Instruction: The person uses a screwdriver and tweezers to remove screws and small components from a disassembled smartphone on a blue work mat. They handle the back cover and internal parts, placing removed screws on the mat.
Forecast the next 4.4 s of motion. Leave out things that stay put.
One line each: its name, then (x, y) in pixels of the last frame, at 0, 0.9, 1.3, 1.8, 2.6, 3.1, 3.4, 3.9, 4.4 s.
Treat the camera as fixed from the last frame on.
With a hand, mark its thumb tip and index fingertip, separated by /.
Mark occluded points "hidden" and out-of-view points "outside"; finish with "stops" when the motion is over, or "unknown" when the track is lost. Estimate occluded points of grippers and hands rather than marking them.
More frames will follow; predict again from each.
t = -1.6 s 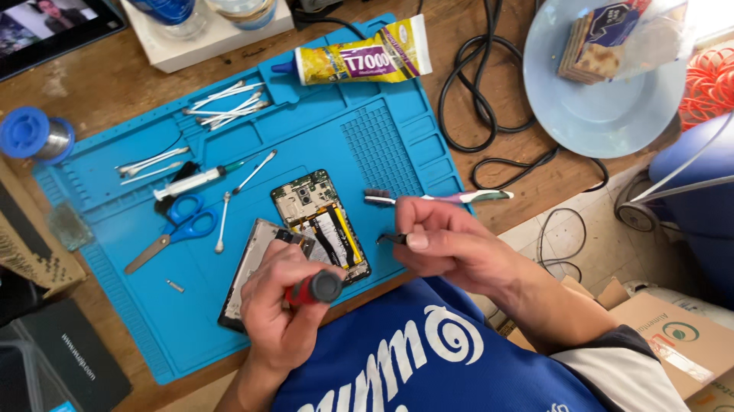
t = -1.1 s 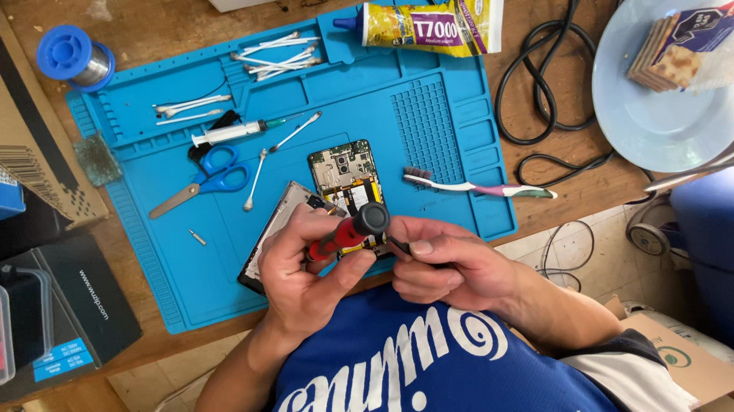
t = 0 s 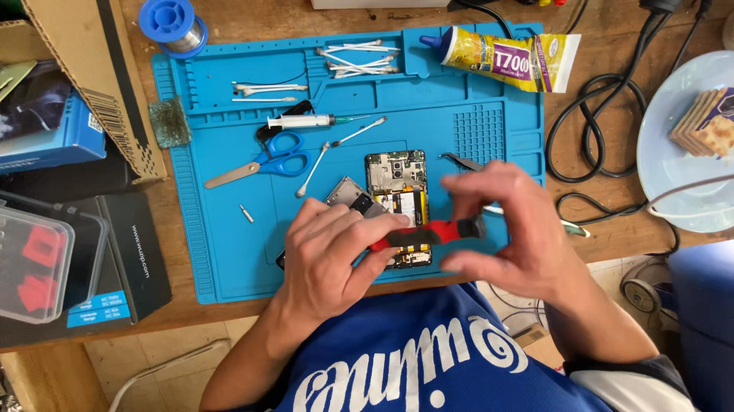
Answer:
red and black screwdriver: (422, 235) (415, 127) (451, 169) (505, 250) (527, 278) (551, 284) (547, 285) (543, 302) (546, 310)
left hand: (397, 247)/(403, 218) (322, 246)/(302, 209) (318, 244)/(307, 210) (373, 282)/(376, 255) (387, 255)/(386, 255) (402, 283)/(390, 272) (406, 289)/(388, 277) (407, 281)/(396, 274) (414, 310)/(397, 291)
right hand: (446, 269)/(450, 187) (423, 148)/(440, 122) (487, 186)/(493, 160) (557, 258)/(548, 234) (570, 301)/(582, 263) (618, 299)/(597, 263) (608, 309)/(593, 266) (604, 319)/(546, 302) (616, 323)/(567, 303)

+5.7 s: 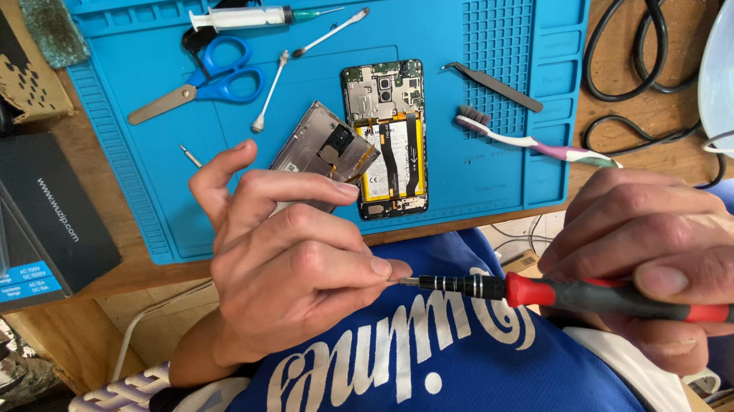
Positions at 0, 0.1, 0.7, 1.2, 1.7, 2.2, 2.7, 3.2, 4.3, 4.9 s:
red and black screwdriver: (576, 295) (575, 292) (566, 292) (555, 281) (555, 264) (571, 265) (577, 273) (566, 294) (616, 211) (503, 228)
left hand: (415, 260)/(381, 269) (414, 260)/(381, 265) (407, 246)/(380, 259) (393, 218)/(374, 252) (408, 235)/(381, 238) (398, 244)/(383, 241) (394, 255)/(389, 254) (371, 299)/(366, 282) (385, 212)/(370, 216) (388, 207)/(399, 207)
right hand: (664, 326)/(571, 279) (662, 326)/(573, 279) (642, 324)/(560, 277) (593, 322)/(557, 265) (623, 274)/(594, 250) (649, 293)/(577, 256) (678, 329)/(615, 263) (628, 327)/(632, 299) (661, 248)/(662, 194) (517, 245)/(588, 250)

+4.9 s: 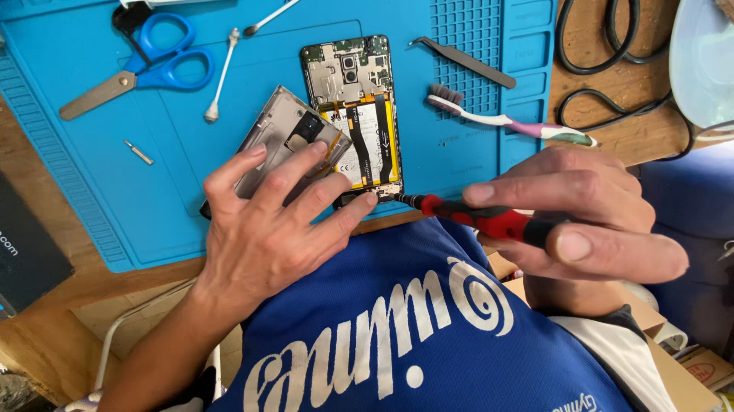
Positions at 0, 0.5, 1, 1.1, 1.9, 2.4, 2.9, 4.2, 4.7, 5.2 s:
red and black screwdriver: (476, 215) (451, 209) (448, 206) (447, 205) (532, 195) (558, 227) (555, 230) (536, 264) (536, 267) (536, 273)
left hand: (359, 197)/(370, 196) (356, 193)/(365, 197) (359, 193)/(362, 199) (356, 191)/(362, 199) (353, 218)/(339, 202) (346, 251)/(333, 220) (350, 253)/(352, 236) (324, 295)/(307, 274) (325, 290)/(312, 273) (327, 270)/(322, 263)
right hand: (491, 231)/(564, 237) (467, 233)/(530, 228) (473, 231)/(524, 225) (470, 228)/(522, 224) (597, 220)/(696, 162) (665, 278)/(682, 203) (657, 276)/(673, 200) (622, 264)/(606, 232) (655, 266)/(594, 225) (614, 322)/(606, 229)

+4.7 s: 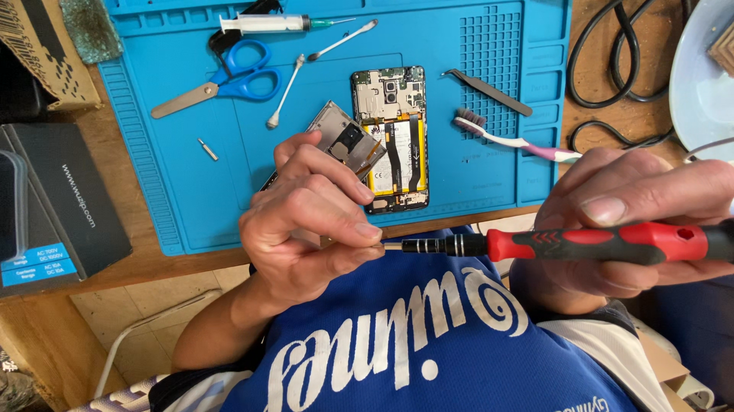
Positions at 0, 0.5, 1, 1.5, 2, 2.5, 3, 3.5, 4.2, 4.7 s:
red and black screwdriver: (553, 245) (552, 253) (558, 231) (508, 182) (475, 175) (473, 173) (472, 172) (487, 166) (519, 164) (487, 187)
left hand: (376, 248)/(364, 236) (379, 232)/(373, 230) (393, 221)/(369, 192) (400, 191)/(388, 195) (399, 194)/(387, 194) (398, 194)/(386, 194) (400, 179)/(393, 198) (404, 185)/(400, 199) stops
right hand: (651, 235)/(602, 211) (621, 292)/(612, 214) (607, 266)/(613, 215) (523, 191)/(610, 151) (484, 177)/(553, 143) (485, 177)/(554, 141) (484, 177)/(551, 138) (504, 164)/(576, 130) (542, 166)/(624, 127) (494, 202)/(577, 173)

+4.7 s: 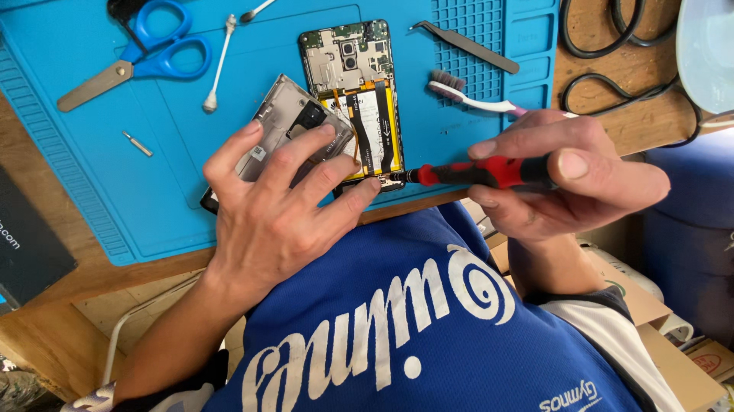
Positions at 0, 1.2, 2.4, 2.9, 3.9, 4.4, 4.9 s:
red and black screwdriver: (464, 173) (397, 248) (416, 260) (419, 270) (430, 201) (385, 225) (411, 244)
left hand: (371, 172)/(371, 187) (378, 190)/(356, 190) (434, 284)/(423, 215) (401, 239)/(400, 226) (262, 166)/(280, 159) (252, 166)/(271, 162) (248, 159)/(266, 166)
right hand: (475, 186)/(574, 158) (406, 286)/(381, 224) (408, 279)/(470, 297) (405, 266)/(431, 322) (403, 233)/(493, 189) (418, 236)/(437, 243) (391, 273)/(460, 227)

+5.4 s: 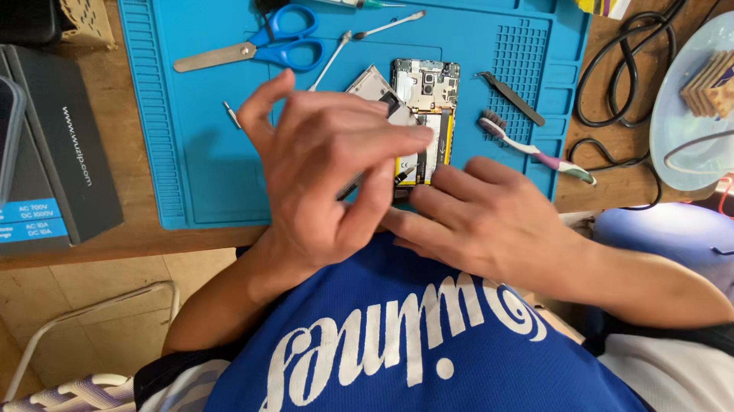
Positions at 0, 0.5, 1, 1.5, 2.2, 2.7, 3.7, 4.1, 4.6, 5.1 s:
red and black screwdriver: (475, 227) (475, 222) (523, 206) (515, 202) (516, 204) (515, 202) (515, 214) (509, 208) stops
left hand: (382, 148)/(423, 140) (346, 181)/(362, 192) (430, 189)/(421, 183) (426, 184)/(421, 184) (424, 188)/(420, 184) (423, 188)/(419, 185) (425, 186)/(414, 185) stops
right hand: (398, 230)/(397, 211) (452, 219)/(478, 199) (526, 217)/(551, 210) (515, 208)/(531, 225) (518, 212)/(535, 227) (517, 214)/(528, 223) (529, 233)/(535, 235) (518, 206)/(534, 237) (522, 203)/(530, 235) (514, 201)/(529, 233)

